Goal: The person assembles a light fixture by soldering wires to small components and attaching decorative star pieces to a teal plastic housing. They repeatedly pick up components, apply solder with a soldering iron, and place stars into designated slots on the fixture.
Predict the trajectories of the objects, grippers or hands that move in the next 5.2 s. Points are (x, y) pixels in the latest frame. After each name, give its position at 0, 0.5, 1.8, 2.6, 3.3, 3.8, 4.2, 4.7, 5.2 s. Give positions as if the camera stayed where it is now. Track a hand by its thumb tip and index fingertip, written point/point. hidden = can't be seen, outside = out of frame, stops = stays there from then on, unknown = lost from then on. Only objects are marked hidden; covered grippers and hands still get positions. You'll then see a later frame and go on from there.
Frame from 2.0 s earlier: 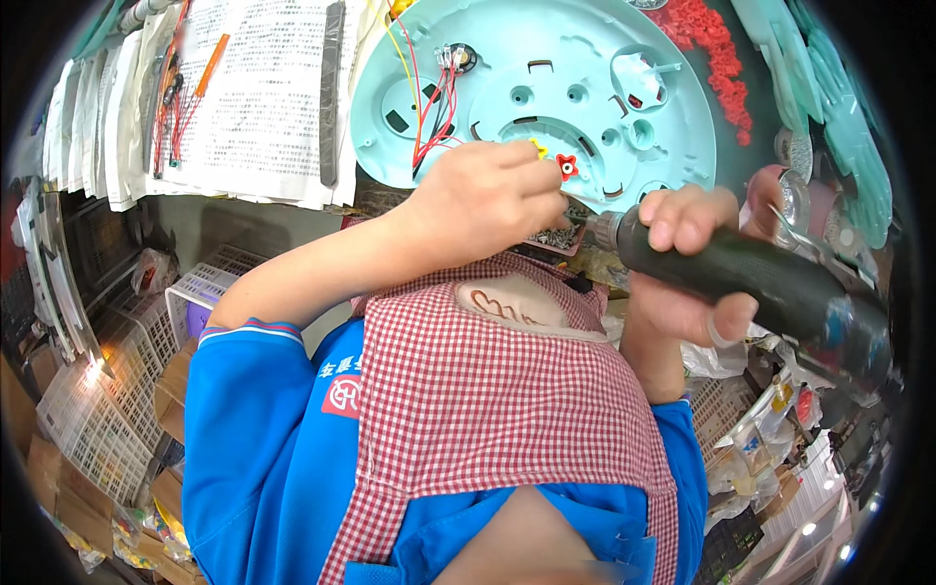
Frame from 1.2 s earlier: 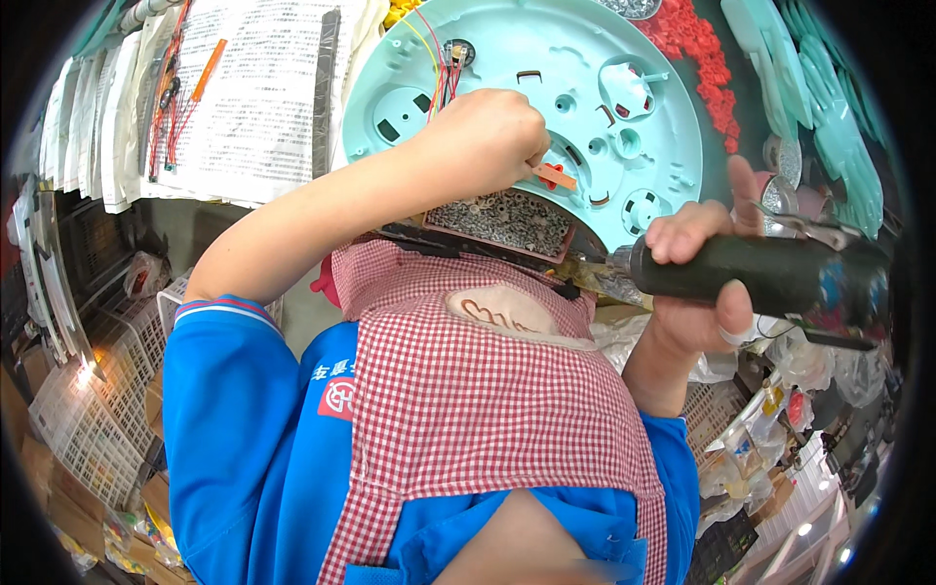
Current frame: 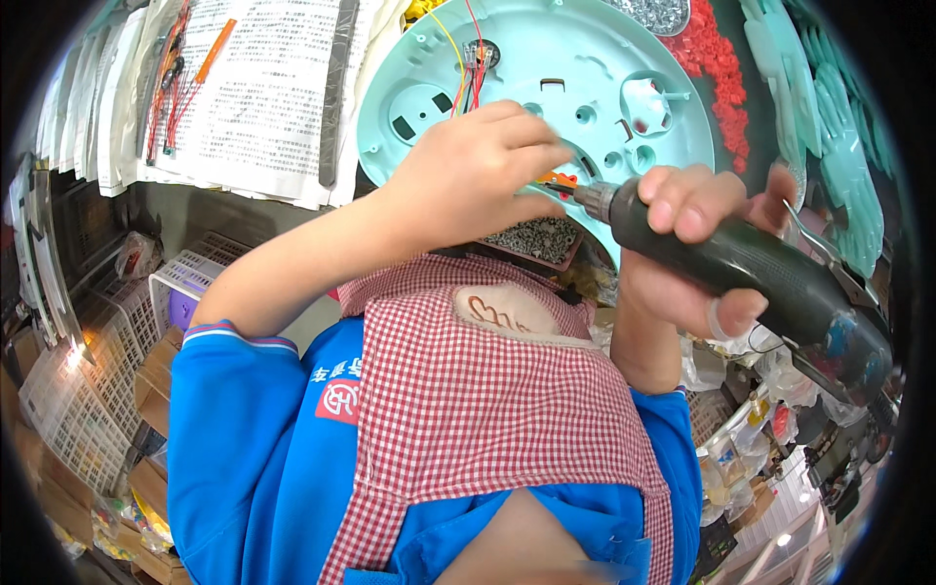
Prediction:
black electric screwdriver: (749, 272) (706, 219) (757, 294) (749, 250) (799, 219) (803, 196) (808, 263) (790, 278) (793, 279)
orange circuit board with wires and speaker: (550, 181) (510, 169) (510, 169) (510, 169) (589, 176) (597, 187) (594, 186) (607, 190) (604, 195)
left hand: (542, 199)/(549, 178) (515, 246)/(510, 241) (547, 203)/(573, 182) (465, 71)/(464, 50) (521, 117)/(562, 103) (629, 151)/(642, 151) (617, 158)/(630, 151) (632, 160)/(636, 145) (623, 172)/(632, 160)
right hand: (752, 358)/(788, 153) (611, 241)/(638, 83) (751, 406)/(808, 204) (686, 256)/(692, 124) (788, 192)/(800, 166) (780, 167)/(798, 152) (823, 285)/(838, 226) (794, 329)/(826, 227) (785, 319)/(813, 207)

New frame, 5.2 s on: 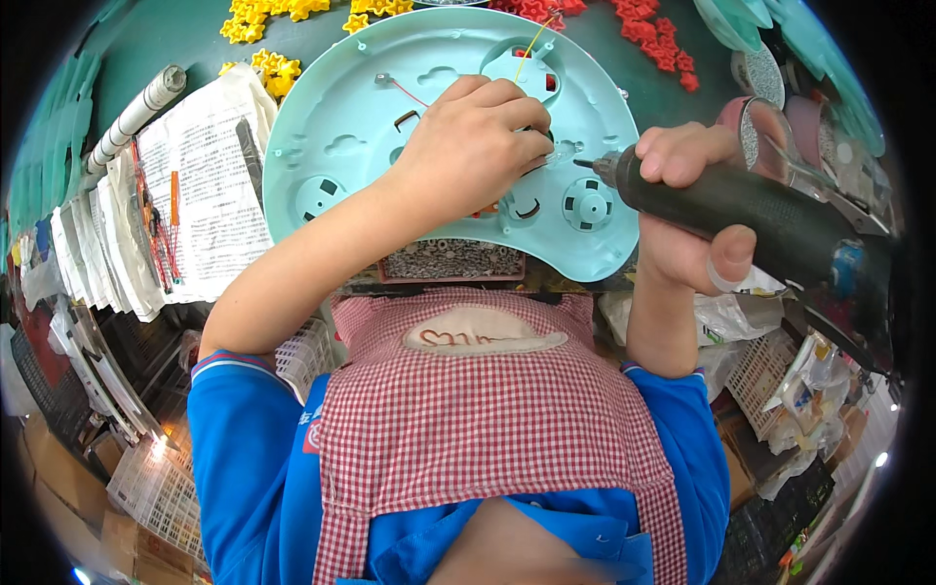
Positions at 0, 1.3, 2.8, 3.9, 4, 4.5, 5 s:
black electric screwdriver: (753, 214) (755, 256) (761, 182) (728, 229) (736, 235) (710, 182) (732, 138)
orange circuit board with wires and speaker: (483, 211) (546, 140) (480, 206) stops
left hand: (535, 159)/(539, 143) (543, 178)/(547, 151) outside (520, 164)/(511, 148) (520, 165)/(512, 148) (488, 146)/(502, 126) (483, 145)/(487, 130)
right hand: (749, 279)/(755, 94) (766, 384)/(812, 140) (760, 250)/(761, 59) (746, 381)/(773, 84) (755, 366)/(773, 82) (668, 213)/(673, 19) (740, 181)/(704, 29)

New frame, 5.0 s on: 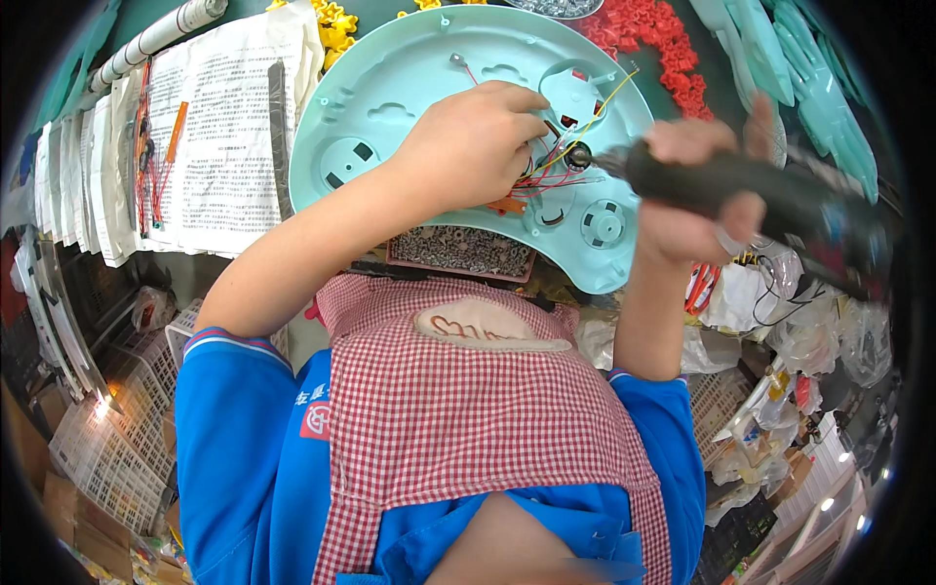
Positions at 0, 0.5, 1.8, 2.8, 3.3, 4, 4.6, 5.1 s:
black electric screwdriver: (760, 202) (780, 232) stops
orange circuit board with wires and speaker: (509, 202) (495, 195) (446, 185) (486, 188) (472, 190) (485, 191) (485, 191) (509, 198)
left hand: (524, 150)/(530, 137) (482, 159)/(479, 154) (425, 198)/(443, 130) (477, 139)/(473, 123) (459, 214)/(429, 131) (474, 222)/(456, 138) (473, 224)/(454, 144) (498, 228)/(501, 135)
right hand: (759, 234)/(755, 112) (750, 231)/(797, 269) (449, 187)/(446, 167) (516, 135)/(490, 114) (486, 149)/(470, 136) (528, 131)/(514, 114) (528, 133)/(503, 119) (558, 169)/(539, 149)

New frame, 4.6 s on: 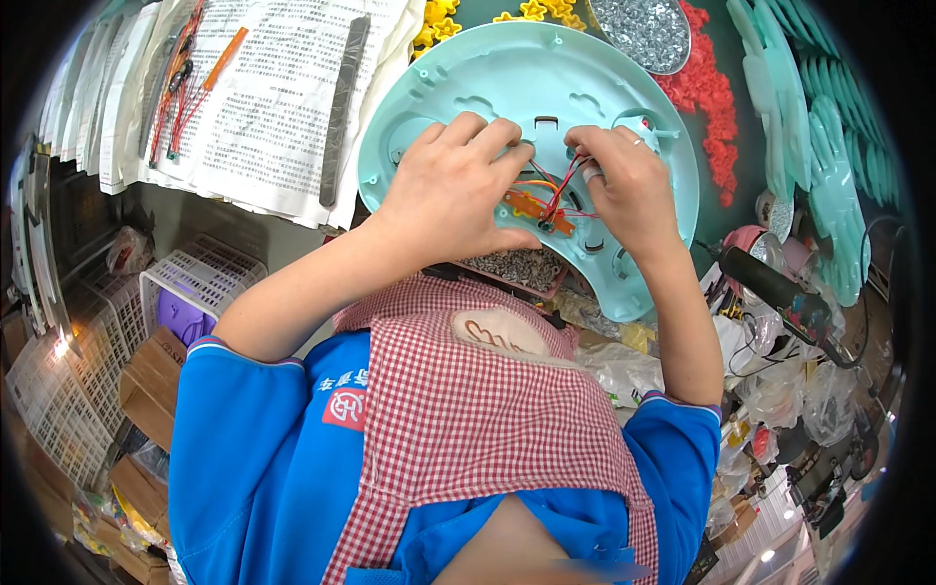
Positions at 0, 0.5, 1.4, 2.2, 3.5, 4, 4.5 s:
teal plastic housing: (534, 143) (534, 143) (543, 146) outside outside stops
teal plastic housing: (772, 99) (772, 99) (772, 99) (790, 102) (547, 149) (544, 158) (544, 158)
orange circuit board with wires and speaker: (541, 205) (560, 216) (539, 207) hidden hidden hidden hidden
yellow plastic star: hidden hidden hidden hidden outside (525, 212) (522, 210)
left hand: (521, 233)/(525, 153) (542, 242)/(568, 157) (511, 228)/(517, 155) outside (518, 16)/outside (512, 212)/(523, 207) (518, 199)/(522, 189)
right hand: (590, 161)/(574, 143) (607, 200)/(598, 178) (609, 213)/(593, 167) (784, 158)/(801, 149) (607, 296)/(609, 271) (690, 123)/(693, 110) (559, 220)/(561, 209)

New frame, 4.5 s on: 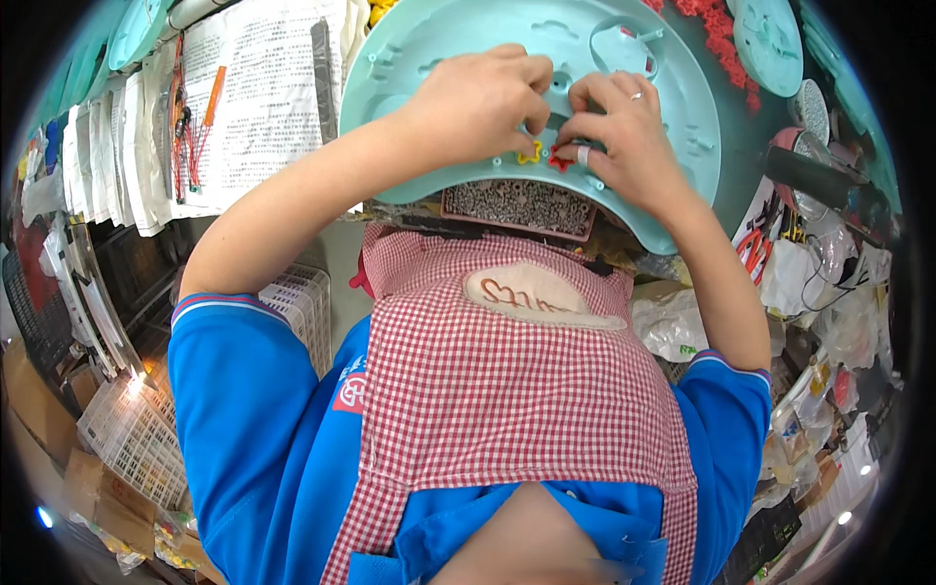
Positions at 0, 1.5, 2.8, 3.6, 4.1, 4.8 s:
left hand: (524, 142)/(524, 130) (492, 227)/(505, 214) (499, 223)/(497, 221) (503, 211)/(504, 209) (535, 155)/(536, 145) (527, 136)/(528, 134)
right hand: (574, 154)/(573, 143) (552, 234)/(547, 226) (607, 235)/(608, 221) (574, 220)/(578, 209) (592, 140)/(588, 133) (583, 149)/(581, 143)

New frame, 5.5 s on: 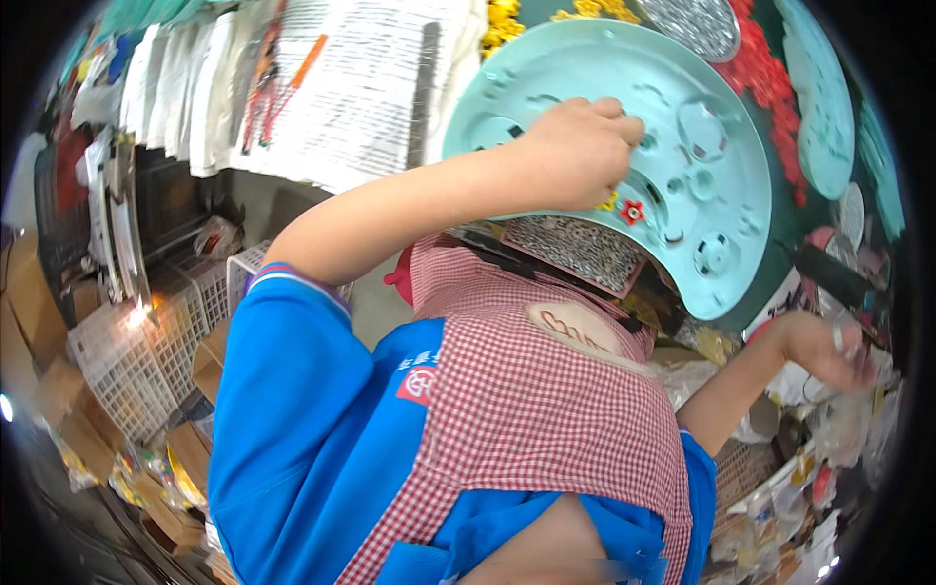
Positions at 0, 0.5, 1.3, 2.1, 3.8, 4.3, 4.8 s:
black electric screwdriver: (834, 278) (827, 282) (821, 314) (820, 312) (794, 380) (718, 343) (746, 355)
orange circuit board with wires and speaker: (287, 79) (287, 79) (287, 79) (287, 79) hidden (549, 163) (555, 191)
right hand: (852, 315)/(866, 340) (834, 297)/(829, 238) (811, 307)/(824, 257) (810, 302)/(823, 252) (781, 419)/(804, 281) (660, 334)/(702, 231) (739, 432)/(789, 257)

